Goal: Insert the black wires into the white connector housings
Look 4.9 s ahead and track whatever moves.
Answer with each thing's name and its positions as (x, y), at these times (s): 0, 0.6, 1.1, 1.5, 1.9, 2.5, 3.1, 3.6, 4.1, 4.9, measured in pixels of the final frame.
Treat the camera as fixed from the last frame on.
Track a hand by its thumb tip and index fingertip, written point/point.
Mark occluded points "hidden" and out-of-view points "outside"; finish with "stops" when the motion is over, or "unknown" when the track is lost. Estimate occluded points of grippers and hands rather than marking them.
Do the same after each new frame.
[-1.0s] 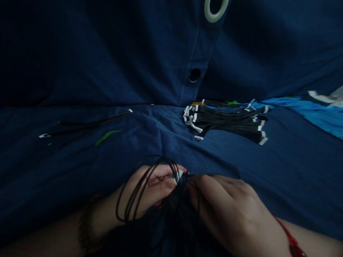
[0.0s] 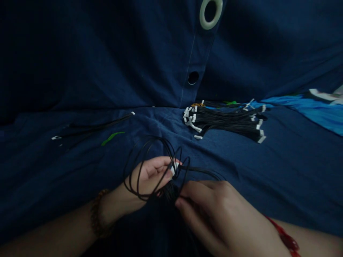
black wire bundle with white connectors: (167, 177) (162, 170) (162, 171) (161, 174) (161, 175) (165, 177) (165, 177) (167, 180) (164, 174) (161, 180)
left hand: (180, 171)/(181, 165) (174, 165)/(175, 160) (173, 166)/(176, 161) (174, 174)/(178, 167) (173, 175)/(176, 167) (179, 172)/(179, 164) (179, 171)/(180, 164) (175, 173)/(181, 165) (171, 168)/(176, 161) (170, 172)/(174, 160)
right hand: (184, 202)/(184, 214) (206, 175)/(198, 179) (259, 123)/(227, 138) (195, 180)/(195, 186) (191, 178)/(190, 186) (189, 179)/(191, 188) (191, 175)/(195, 189) (195, 174)/(194, 182) (204, 228)/(191, 239) (175, 189)/(177, 210)

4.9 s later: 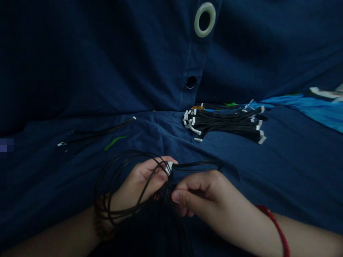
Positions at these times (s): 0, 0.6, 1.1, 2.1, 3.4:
black wire bundle with white connectors: (162, 183) (158, 168) (160, 178) (161, 182) (165, 176)
left hand: (171, 175)/(174, 163) (167, 162)/(170, 156) (168, 173)/(174, 164) (173, 178)/(178, 173) (177, 170)/(177, 164)
right hand: (175, 191)/(178, 212) (277, 95)/(281, 88) (201, 192)/(200, 201) (198, 191)/(197, 203) (182, 208)/(185, 222)

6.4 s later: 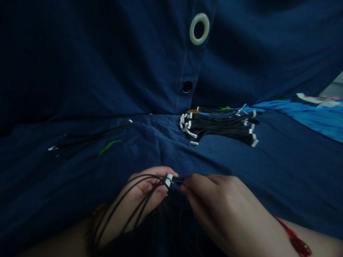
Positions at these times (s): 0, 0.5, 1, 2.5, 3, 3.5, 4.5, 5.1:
black wire bundle with white connectors: (161, 194) (161, 196) (158, 181) (160, 187) (158, 183) (158, 185) (147, 187) (148, 192)
right hand: (189, 190)/(191, 204) (186, 191)/(188, 204) (196, 180)/(193, 181) (177, 209)/(186, 231) (215, 234)/(208, 244) unknown

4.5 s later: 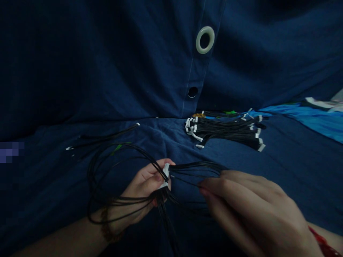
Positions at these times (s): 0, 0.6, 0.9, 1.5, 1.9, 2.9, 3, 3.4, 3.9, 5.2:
black wire bundle with white connectors: (160, 184) (161, 188) (162, 188) (166, 184) (165, 178) (172, 183) (172, 183) (169, 176) (163, 171) (166, 194)
left hand: (167, 175)/(172, 165) (170, 180)/(176, 171) (171, 182)/(175, 171) (174, 180)/(177, 169) (171, 174)/(173, 162) (176, 174)/(178, 166) (176, 173)/(178, 166) (173, 168)/(175, 161) (170, 164)/(171, 158) unknown
right hand: (212, 195)/(201, 195) (207, 197)/(200, 198) (207, 202)/(196, 193) (203, 196)/(201, 207) (219, 178)/(214, 160) (184, 204)/(186, 214) (184, 204)/(185, 216) (185, 193)/(181, 200) (257, 152)/(256, 166) (203, 197)/(200, 207)

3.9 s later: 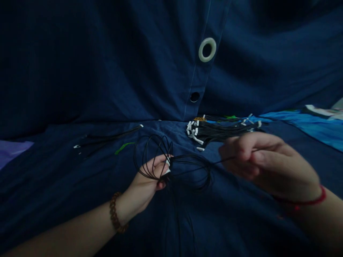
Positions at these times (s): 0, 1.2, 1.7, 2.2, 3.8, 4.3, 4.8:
black wire bundle with white connectors: (167, 168) (169, 189) (170, 188) (172, 190) (171, 184) stops
right hand: (247, 152)/(247, 163) (202, 193)/(199, 201) (201, 191)/(204, 204) (197, 191)/(201, 204) (188, 211)/(181, 225) (189, 213)/(184, 221) (183, 218)/(176, 235)

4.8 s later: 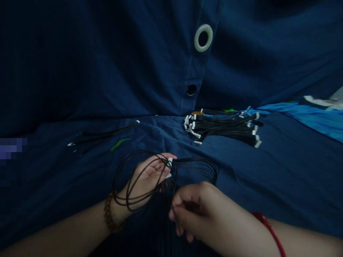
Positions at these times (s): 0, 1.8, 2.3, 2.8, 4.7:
left hand: (174, 168)/(175, 159) (168, 167)/(171, 157) (168, 172)/(170, 161) (170, 175)/(173, 165) (177, 171)/(178, 164)
right hand: (178, 211)/(172, 228) (221, 157)/(209, 164) (203, 191)/(197, 199) (203, 188)/(200, 197) (194, 182)/(187, 171)

